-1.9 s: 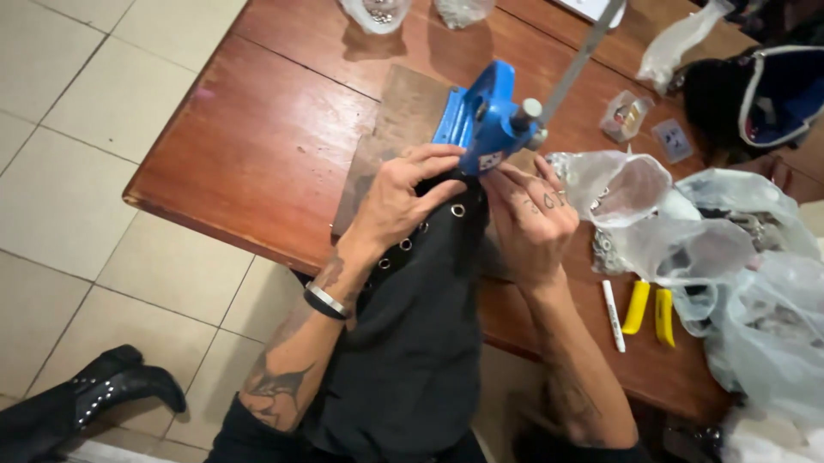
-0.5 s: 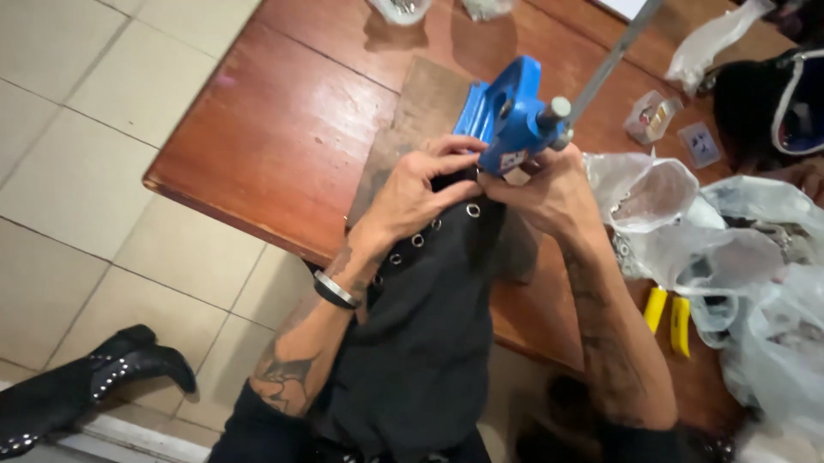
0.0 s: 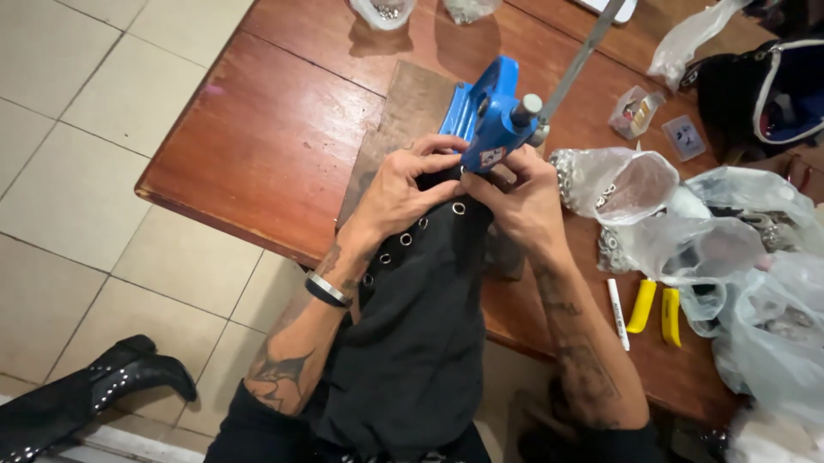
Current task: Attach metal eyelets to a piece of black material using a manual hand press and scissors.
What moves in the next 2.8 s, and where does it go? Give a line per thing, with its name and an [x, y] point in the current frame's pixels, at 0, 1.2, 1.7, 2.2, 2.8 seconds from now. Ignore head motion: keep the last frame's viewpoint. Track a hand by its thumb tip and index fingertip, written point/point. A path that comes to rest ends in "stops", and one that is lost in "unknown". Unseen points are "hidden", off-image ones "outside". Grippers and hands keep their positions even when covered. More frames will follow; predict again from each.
black fabric with eyelets: [412, 328] [408, 326] [438, 289] [438, 291] [433, 297]
blue-handled hand press lever: [597, 33] [526, 229] [544, 235] [555, 239] outside
left hand: [460, 187]/[471, 157] [462, 189]/[466, 160] [480, 187]/[487, 157] [477, 190]/[479, 161] [468, 188]/[469, 159]
right hand: [467, 179]/[473, 161] [523, 335]/[543, 387] unknown

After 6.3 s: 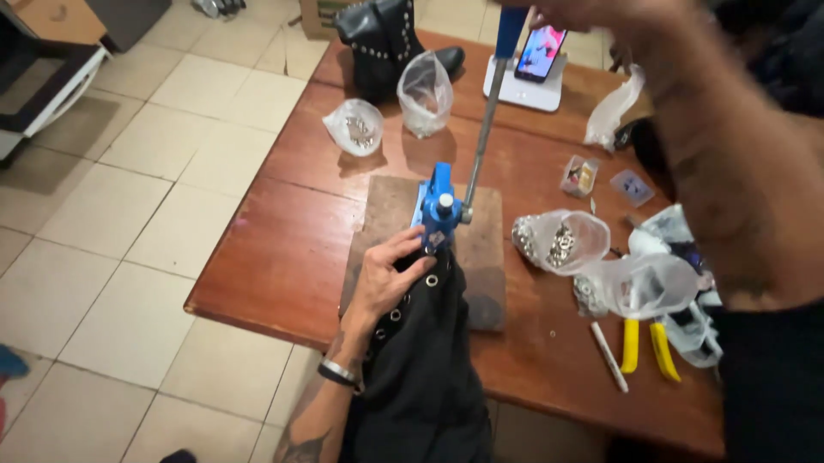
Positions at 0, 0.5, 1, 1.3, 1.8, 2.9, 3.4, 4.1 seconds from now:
black fabric with eyelets: [418, 367] [417, 370] [417, 367] [413, 371] [410, 380] outside outside outside
blue-handled hand press lever: [492, 100] [492, 114] [487, 112] [486, 108] [486, 155] stops
small metal washer: hidden hidden hidden [428, 252] [431, 252] outside hidden hidden
left hand: [428, 266]/[424, 243] [425, 268]/[423, 244] [427, 267]/[427, 242] [426, 266]/[423, 241] [406, 254]/[401, 251] outside outside [406, 423]/[413, 429]
right hand: [510, 10]/[512, 5] [486, 25]/[512, 27] [487, 21]/[513, 26] [523, 2]/[566, 20] [446, 257]/[442, 256] [564, 455]/[596, 447] outside/[522, 455] [470, 418]/[468, 412]

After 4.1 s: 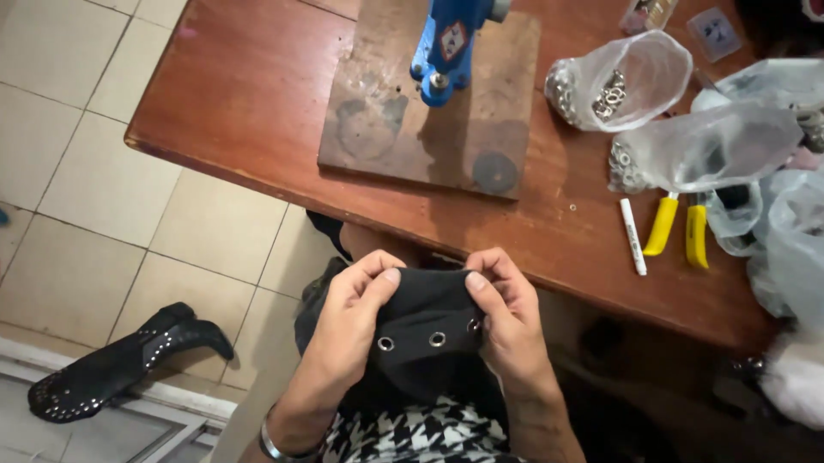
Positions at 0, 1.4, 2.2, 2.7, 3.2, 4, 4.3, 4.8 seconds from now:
black fabric with eyelets: [425, 337] [408, 320] [404, 280] [400, 272] [401, 297] [402, 340] [401, 329] [390, 330]
left hand: [397, 274]/[405, 282] [380, 283]/[384, 282] [388, 278]/[386, 277] [386, 268]/[384, 269] [389, 262]/[389, 263] [382, 296]/[392, 296] [368, 285]/[386, 286] [358, 279]/[374, 281]
right hand: [472, 276]/[470, 271] outside outside outside [734, 186]/[717, 143] [453, 286]/[444, 292] [440, 275]/[432, 281] [425, 275]/[417, 281]

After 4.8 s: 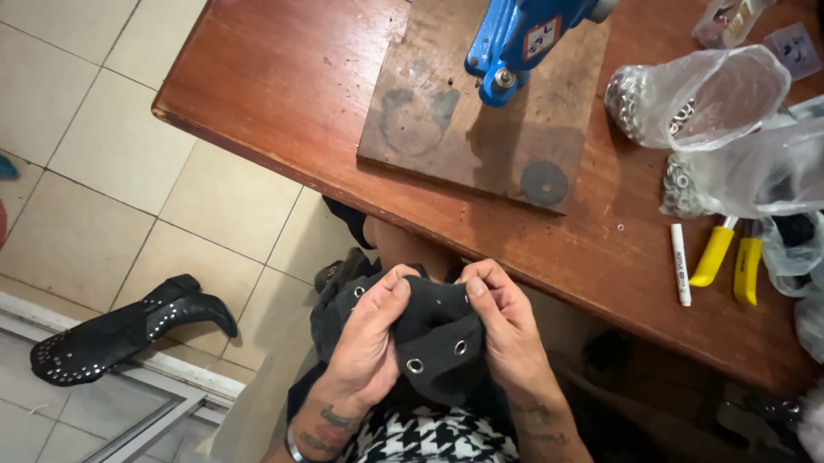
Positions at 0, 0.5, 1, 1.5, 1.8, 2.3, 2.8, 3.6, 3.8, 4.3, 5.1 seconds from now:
black fabric with eyelets: [431, 337] [459, 329] [451, 332] [438, 353] [431, 352] [435, 350] [464, 299] [461, 230] [458, 230] [465, 229] [457, 240]
left hand: [401, 281]/[418, 284] [390, 297]/[404, 295] [395, 308]/[408, 301] [390, 316]/[400, 312] [386, 321]/[399, 321] [399, 301]/[409, 301] [466, 173]/[476, 178] [473, 66]/[479, 78] [475, 63]/[478, 73] [485, 65]/[474, 53] [507, 98]/[511, 60]
right hand: [472, 282]/[461, 287] outside [697, 87]/[705, 84] [659, 98]/[680, 76] [507, 100]/[552, 57] [502, 181]/[503, 147] [520, 197]/[508, 197] [532, 78]/[519, 80] [529, 82]/[521, 88] [533, 84]/[527, 92] [540, 81]/[516, 76]

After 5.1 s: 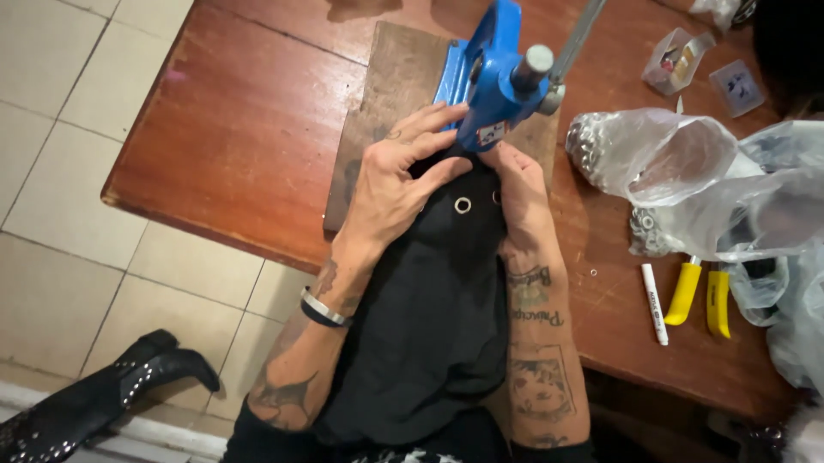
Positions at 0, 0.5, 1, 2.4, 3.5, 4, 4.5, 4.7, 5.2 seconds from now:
black fabric with eyelets: [425, 309] [424, 313] [434, 312] [408, 330] [415, 327] [413, 342] stops
left hand: [461, 168]/[461, 132] [453, 170]/[450, 129] [460, 164]/[461, 123] [449, 183]/[454, 144] [448, 182]/[455, 143] [446, 184]/[454, 146] stops
right hand: [493, 143]/[469, 137] [516, 160]/[518, 153] [704, 208]/[696, 204] [461, 178]/[464, 156] [454, 172]/[460, 157] [452, 177]/[456, 151] [456, 188]/[470, 131] outside unknown

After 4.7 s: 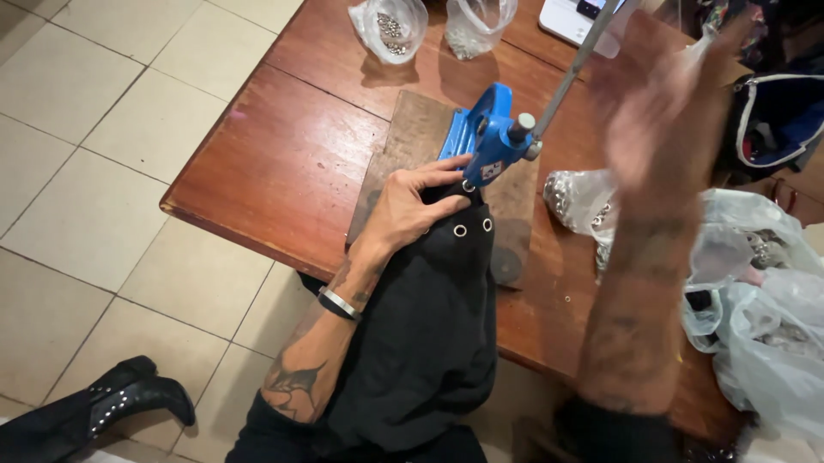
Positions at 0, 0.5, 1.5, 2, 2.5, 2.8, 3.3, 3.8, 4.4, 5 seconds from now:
black fabric with eyelets: [425, 328] [425, 329] [442, 284] [439, 290] [434, 319] [429, 317] [438, 309] [447, 352] [456, 392] [468, 403]
blue-handled hand press lever: [585, 51] [541, 190] hidden hidden [603, 22] [598, 33] stops
small metal eyelet: [469, 186] [471, 183] hidden hidden [472, 188] [472, 182] [472, 230] [473, 298] hidden hidden
small metal washer: [469, 186] [471, 183] hidden hidden [472, 188] [472, 182] [472, 230] [473, 298] hidden hidden
left hand: [460, 203]/[465, 172] [462, 203]/[467, 175] [474, 207]/[478, 179] [474, 208]/[473, 179] [467, 201]/[464, 170] [461, 188]/[453, 150] [452, 171]/[455, 178] [462, 288]/[468, 295] [477, 374]/[480, 370] [486, 387]/[493, 391]
right hand: [701, 50]/[647, 15] [655, 272]/[654, 279] unknown

